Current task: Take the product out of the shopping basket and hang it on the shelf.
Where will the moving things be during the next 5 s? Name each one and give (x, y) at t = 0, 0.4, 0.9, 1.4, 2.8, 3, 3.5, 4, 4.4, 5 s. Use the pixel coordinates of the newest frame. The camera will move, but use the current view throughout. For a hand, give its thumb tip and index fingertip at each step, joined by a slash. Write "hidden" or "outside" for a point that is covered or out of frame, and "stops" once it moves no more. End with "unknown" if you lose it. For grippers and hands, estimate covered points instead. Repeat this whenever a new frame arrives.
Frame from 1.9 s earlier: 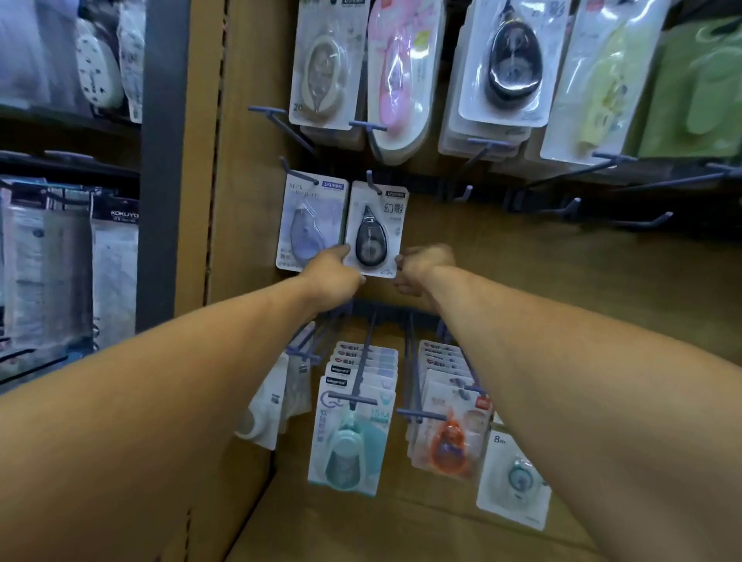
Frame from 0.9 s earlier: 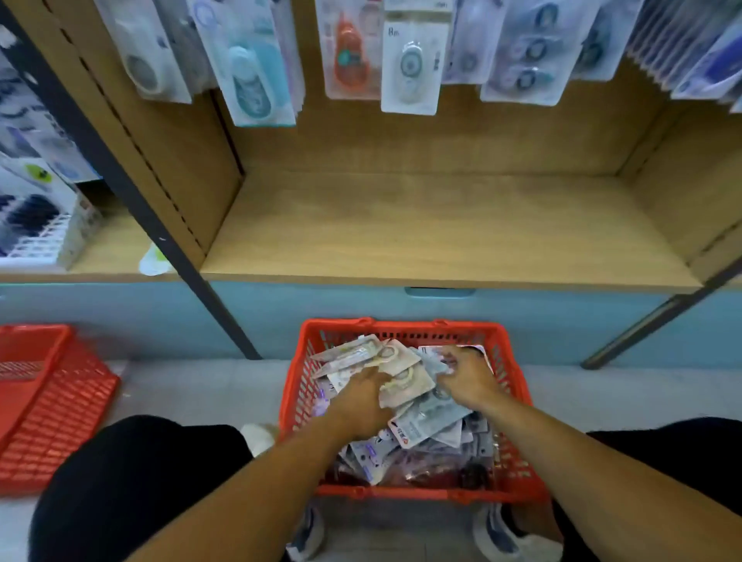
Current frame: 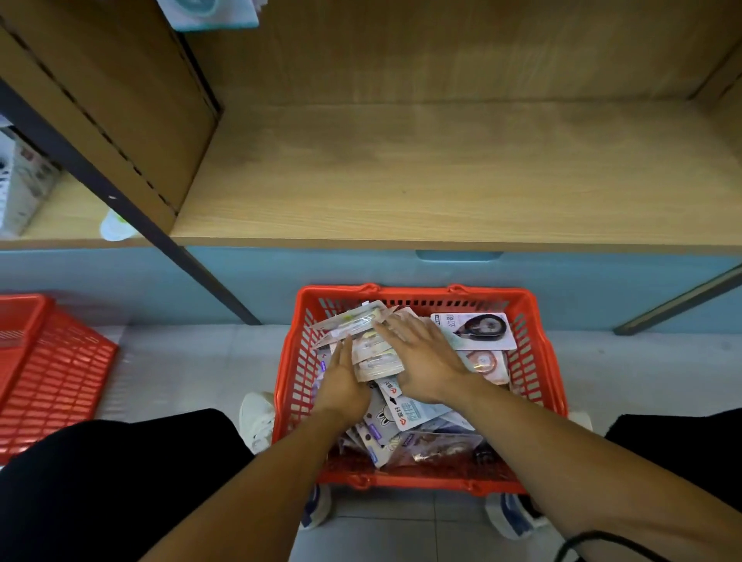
black correction tape on grey bear card: hidden hidden hidden hidden hidden hidden (360, 322) (348, 322) (356, 307) (440, 211)
clear correction tape on white card: hidden hidden hidden hidden hidden hidden (357, 335) (348, 333) (352, 322) (402, 207)
yellow correction tape pack: (377, 351) (344, 334) (340, 302) (385, 304) (397, 322) (376, 317) (310, 281) (290, 296) (285, 288) (373, 265)
yellow correction tape pack: hidden hidden hidden (340, 314) (337, 294) (316, 297) (289, 243) (281, 250) (269, 236) hidden
left hand: (366, 383)/(347, 335) (342, 361)/(318, 343) (397, 297)/(380, 304) (351, 298)/(396, 297) (402, 303)/(400, 291) (376, 291)/(370, 295) (325, 312)/(274, 226) (303, 327)/(272, 241) (303, 311)/(259, 231) (388, 265)/(378, 248)
right hand: (405, 376)/(378, 317) (382, 339)/(356, 314) (373, 332)/(353, 286) (393, 303)/(392, 268) (399, 322)/(393, 289) (387, 324)/(380, 285) (384, 333)/(380, 312) (379, 346)/(362, 311) (372, 318)/(365, 287) (421, 241)/(447, 208)

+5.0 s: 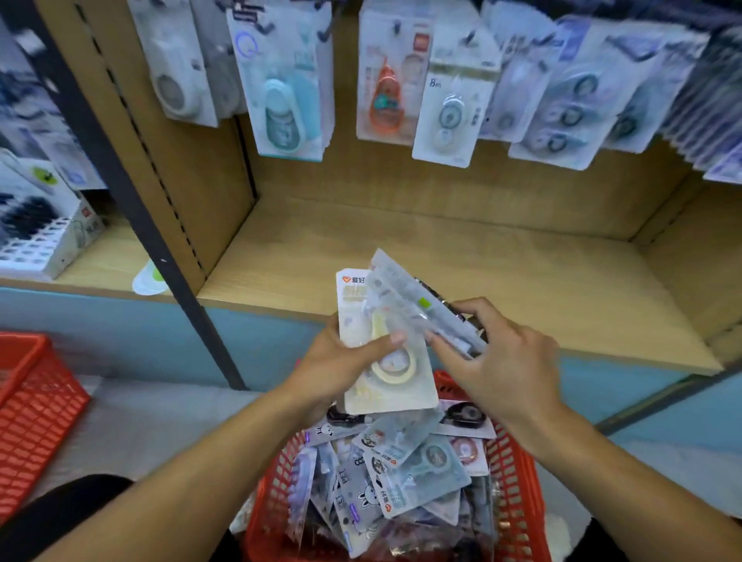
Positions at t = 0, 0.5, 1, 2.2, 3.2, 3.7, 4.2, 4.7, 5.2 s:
black correction tape on grey bear card: (446, 311) (426, 321) (430, 317) (440, 301) outside outside outside outside outside
clear correction tape on white card: (417, 304) (412, 330) (399, 326) (383, 311) (308, 10) (265, 23) outside outside outside
yellow correction tape pack: (385, 345) (384, 344) (362, 335) (349, 296) outside (207, 33) outside outside outside
left hand: (399, 347)/(389, 331) (403, 339)/(387, 318) (387, 307)/(384, 306) (410, 321)/(397, 302) (383, 53)/outside (321, 58)/(313, 1) outside outside outside
right hand: (431, 331)/(452, 308) (436, 338)/(428, 305) (431, 358)/(444, 327) (446, 323)/(452, 301) (394, 17)/outside outside outside outside outside

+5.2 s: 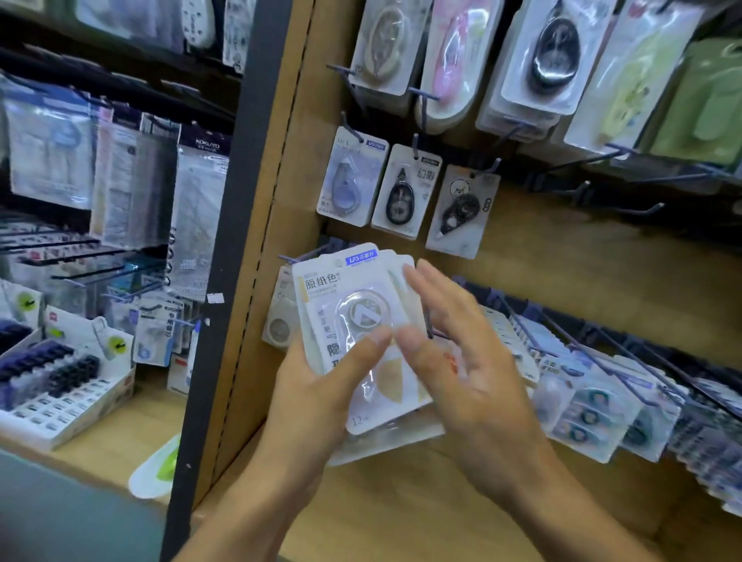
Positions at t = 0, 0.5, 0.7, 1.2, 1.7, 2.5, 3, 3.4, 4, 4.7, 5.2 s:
clear correction tape on white card: (364, 336) (356, 325) (386, 311) (530, 254) (576, 233) (534, 224) (525, 225) stops
yellow correction tape pack: (306, 324) (320, 347) (330, 328) (426, 367) (473, 378) (442, 360) (421, 352) (414, 357) (576, 341) (628, 266) (571, 250)
yellow correction tape pack: hidden hidden hidden hidden hidden hidden hidden hidden (478, 371) (552, 420) (499, 388)
yellow correction tape pack: hidden hidden hidden hidden hidden hidden hidden hidden hidden (587, 395) (540, 380)
left hand: (394, 340)/(380, 305) (356, 313)/(363, 287) (387, 340)/(368, 296) (432, 369)/(409, 318) (465, 377)/(432, 322) (435, 362)/(407, 315) (433, 357)/(394, 306) (371, 328)/(359, 302) (520, 392)/(480, 338) (547, 433)/(503, 365) (505, 403)/(464, 343)
right hand: (404, 333)/(400, 266) (377, 373)/(395, 306) (384, 348)/(414, 290) (509, 288)/(575, 235) (563, 259)/(620, 216) (505, 244)/(547, 213) (466, 331)/(476, 277) (379, 425)/(420, 335) (525, 386)/(580, 334) (603, 286)/(637, 249) (559, 268)/(592, 239)

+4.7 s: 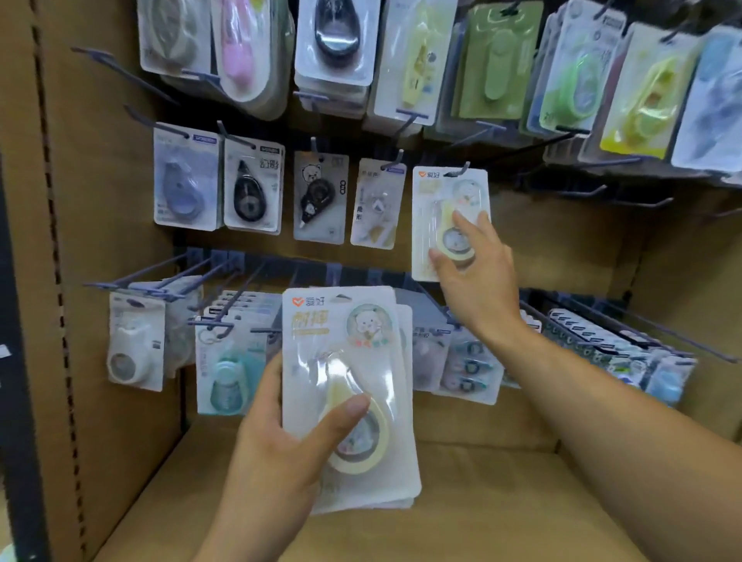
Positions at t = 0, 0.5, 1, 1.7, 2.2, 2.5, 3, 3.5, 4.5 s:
yellow correction tape pack: (450, 225) (419, 219) (436, 213) (436, 213) (436, 213) hidden hidden hidden hidden
yellow correction tape pack: (350, 397) (300, 379) (357, 407) (478, 270) (467, 228) (442, 217) (424, 214) (486, 191) hidden
yellow correction tape pack: (406, 359) (361, 356) (371, 369) (386, 388) (382, 385) (365, 381) (352, 374) (427, 350) (459, 225)
left hand: (365, 409)/(333, 349) (321, 390)/(295, 336) (353, 420)/(316, 364) (348, 381)/(326, 322) (349, 382)/(320, 319) (338, 379)/(305, 313) (331, 372)/(294, 310) (404, 366)/(378, 310) (456, 230)/(419, 197)
right hand: (438, 248)/(460, 208) (414, 238)/(438, 205) (327, 532)/(377, 394) (440, 321)/(484, 257) (449, 257)/(476, 215) (424, 243)/(444, 208) (433, 234)/(448, 209) (430, 412)/(470, 310) (458, 245)/(495, 217)

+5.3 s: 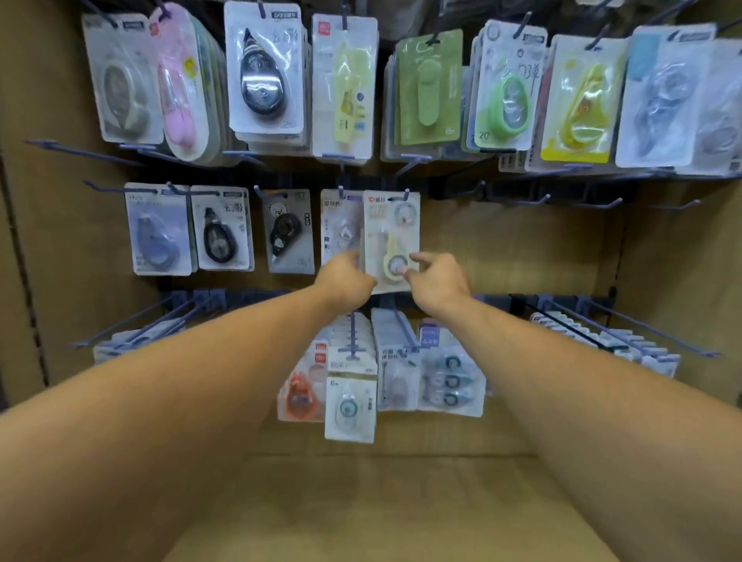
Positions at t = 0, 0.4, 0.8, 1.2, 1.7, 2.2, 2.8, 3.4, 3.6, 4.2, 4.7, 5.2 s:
yellow correction tape pack: (391, 241) (366, 325) stops
left hand: (373, 279)/(364, 254) outside/(346, 531) outside outside outside outside outside outside outside outside outside outside
right hand: (404, 266)/(409, 253) (380, 561)/(365, 552) outside outside outside outside outside/(292, 554) outside outside/(366, 552) outside outside outside

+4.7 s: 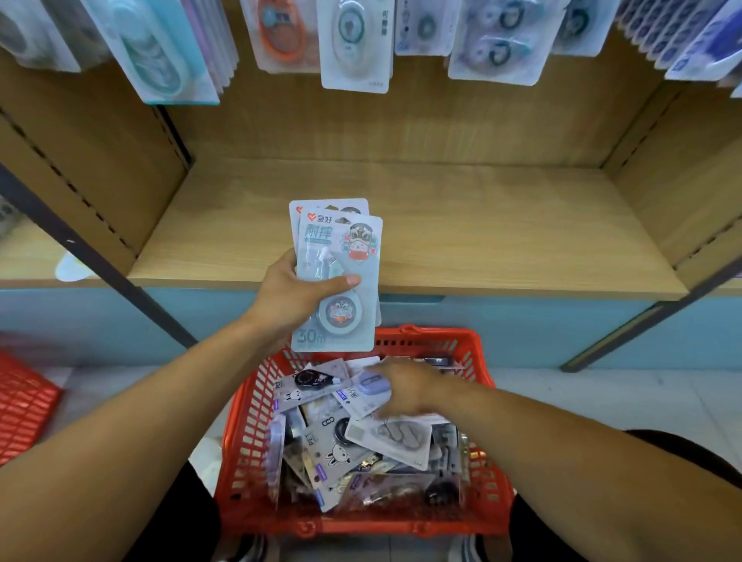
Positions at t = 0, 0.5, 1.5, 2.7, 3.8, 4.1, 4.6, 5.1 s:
bunch of teal correction tape packs: (336, 278) (338, 290) (266, 240) (309, 253) (234, 220) (248, 202) (196, 139) outside
purple correction tape pack: (366, 389) (368, 387) (359, 245) (344, 261) (321, 249) (337, 239) (315, 193) hidden
grey correction tape pack: (391, 439) (390, 396) (389, 267) (327, 251) (255, 231) (270, 209) (214, 140) outside
left hand: (356, 281)/(337, 256) (356, 298)/(335, 269) (291, 237)/(260, 212) (352, 266)/(315, 233) (254, 204)/(245, 205) (300, 221)/(271, 204) (275, 173)/(234, 139) outside
right hand: (375, 416)/(367, 370) (397, 423)/(363, 378) (375, 247)/(373, 236) (328, 298)/(350, 216) (306, 277)/(321, 251) (324, 255)/(327, 241) (291, 239)/(321, 196) outside

